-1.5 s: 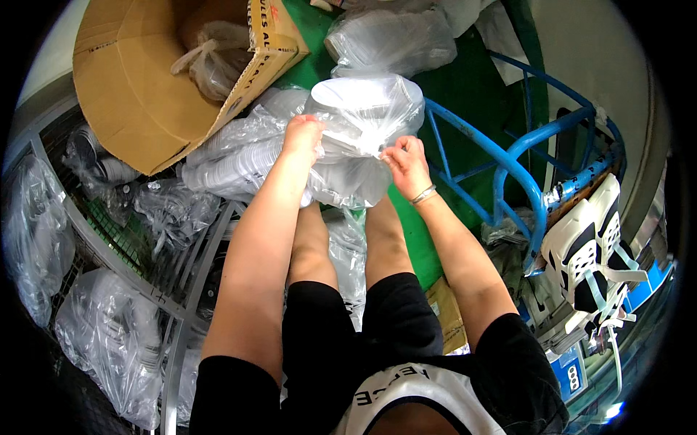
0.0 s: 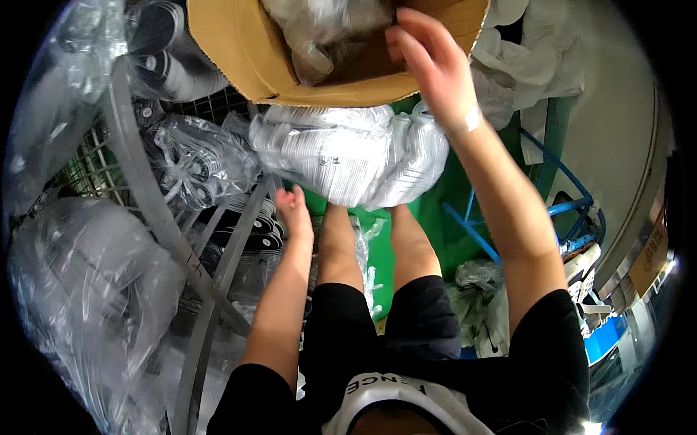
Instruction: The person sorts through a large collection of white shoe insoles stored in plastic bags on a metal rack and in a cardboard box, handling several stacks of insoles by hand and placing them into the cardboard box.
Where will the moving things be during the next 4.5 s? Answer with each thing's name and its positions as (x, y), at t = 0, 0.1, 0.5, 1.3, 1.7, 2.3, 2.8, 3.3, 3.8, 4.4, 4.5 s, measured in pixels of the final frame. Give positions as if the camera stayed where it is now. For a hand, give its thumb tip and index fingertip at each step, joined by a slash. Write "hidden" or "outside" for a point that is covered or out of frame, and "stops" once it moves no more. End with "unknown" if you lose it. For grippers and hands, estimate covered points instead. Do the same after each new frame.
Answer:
large clear bag of stacked white insoles: (321, 160) (321, 160) (319, 163) outside (363, 40) (363, 40) (363, 40) (363, 40) (363, 40) hidden hidden
clear bag of white insoles: (416, 158) (416, 158) (416, 158) (416, 158) (416, 158) (448, 144) (525, 55) outside stops
clear bag of white insoles: (327, 114) (327, 114) (327, 114) (327, 114) (327, 114) (327, 114) (327, 114) (327, 114) (338, 171) (484, 116) (422, 68)
left hand: (300, 185)/(289, 186) (279, 172)/(259, 176) (248, 120)/(253, 122) unknown
right hand: (408, 42)/(403, 30) (408, 105)/(403, 94) (357, 138)/(370, 134) (530, 19)/(500, 38) (437, 147)/(447, 149) (433, 200)/(438, 210) (592, 253)/(603, 255) (384, 143)/(391, 144) (362, 165)/(366, 167) (490, 369)/(514, 347) (489, 139)/(472, 107)

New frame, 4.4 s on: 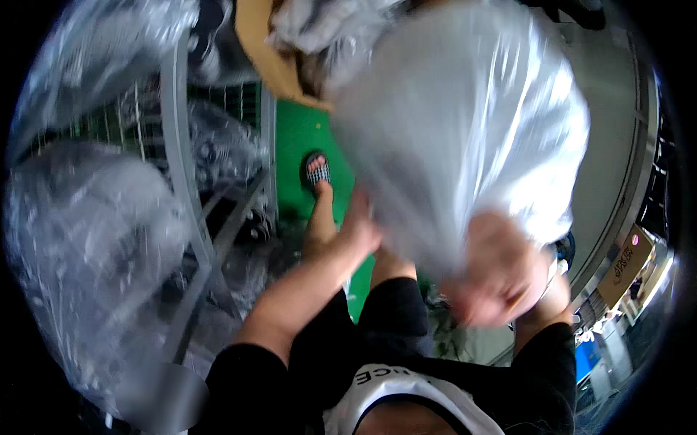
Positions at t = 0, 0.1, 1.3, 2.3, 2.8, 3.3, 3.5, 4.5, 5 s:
clear bag of white insoles: (463, 136) (414, 98) (389, 12) stops
clear bag of black-topped insoles: hidden hidden hidden (161, 6) (88, 41) (96, 22) (106, 46) (80, 44) (104, 46)
left hand: (366, 172)/(391, 164) (349, 137)/(370, 128) (305, 264)/(293, 262) (49, 123)/(48, 123) unknown
right hand: (459, 293)/(477, 284) (448, 128)/(442, 113) (380, 259)/(375, 254) (137, 38)/(114, 27) unknown

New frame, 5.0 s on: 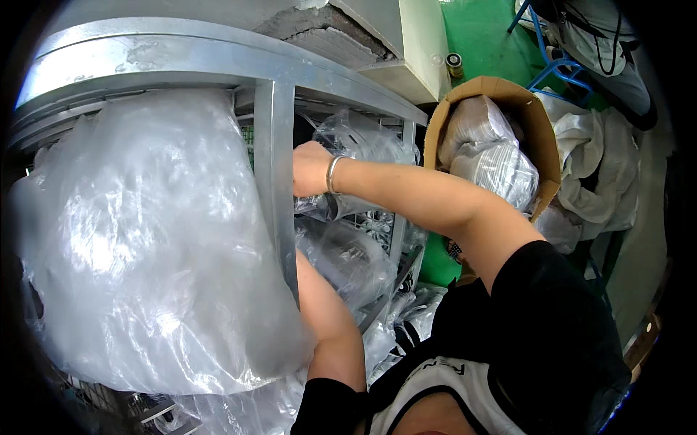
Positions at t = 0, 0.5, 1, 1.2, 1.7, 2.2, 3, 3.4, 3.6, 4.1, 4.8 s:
left hand: (278, 182)/(273, 177) (280, 167)/(275, 162) (282, 157)/(276, 151) (274, 156)/(270, 153) (262, 156)/(263, 160) (256, 155)/(260, 155) (272, 156)/(266, 151) (280, 145)/(274, 136) (284, 151)/(276, 143) (275, 166)/(261, 156) (291, 154)/(284, 145)
right hand: (281, 185)/(280, 175) (276, 140)/(296, 167) (301, 159)/(295, 155) (289, 170)/(280, 160) (342, 168)/(334, 165) (285, 148)/(279, 149) (292, 145)/(289, 133) (296, 136)/(292, 128) (283, 136)/(288, 135) (285, 148)/(288, 144) (295, 153)/(286, 138)

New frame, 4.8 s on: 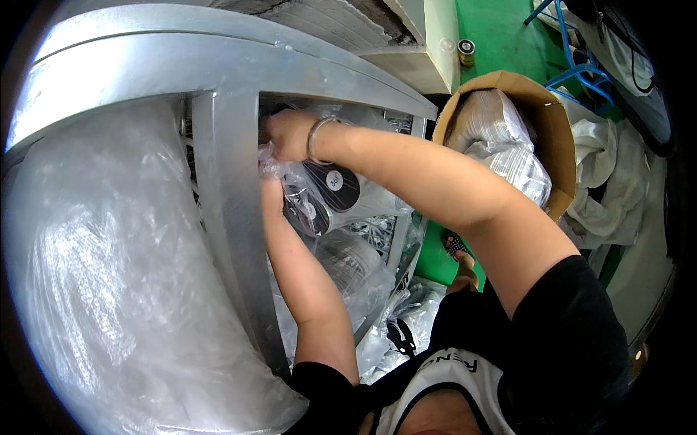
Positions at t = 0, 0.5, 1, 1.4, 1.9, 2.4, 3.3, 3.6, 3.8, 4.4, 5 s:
clear bag of black-topped insoles: (334, 177) (334, 181) (331, 180) (329, 184) (334, 180) (324, 186) (328, 185) (333, 183) (327, 178) (291, 155) (311, 150)
left hand: (271, 157)/(264, 146) (261, 155)/(257, 145) (276, 158)/(270, 142) (247, 152)/(251, 137) (234, 160)/(238, 151) (254, 161)/(244, 146) (269, 152)/(267, 140) (270, 145)/(267, 140) (261, 172)/(253, 171) (251, 184)/(270, 170) (425, 265)/(418, 249)
right hand: (275, 159)/(265, 139) (280, 151)/(271, 135) (272, 146)/(272, 127) (258, 153)/(272, 144) (262, 138)/(267, 146) (271, 159)/(268, 153) (280, 149)/(273, 140) (302, 159)/(292, 160) (354, 165)/(347, 145) (309, 156)/(311, 137) (443, 247)/(439, 241)

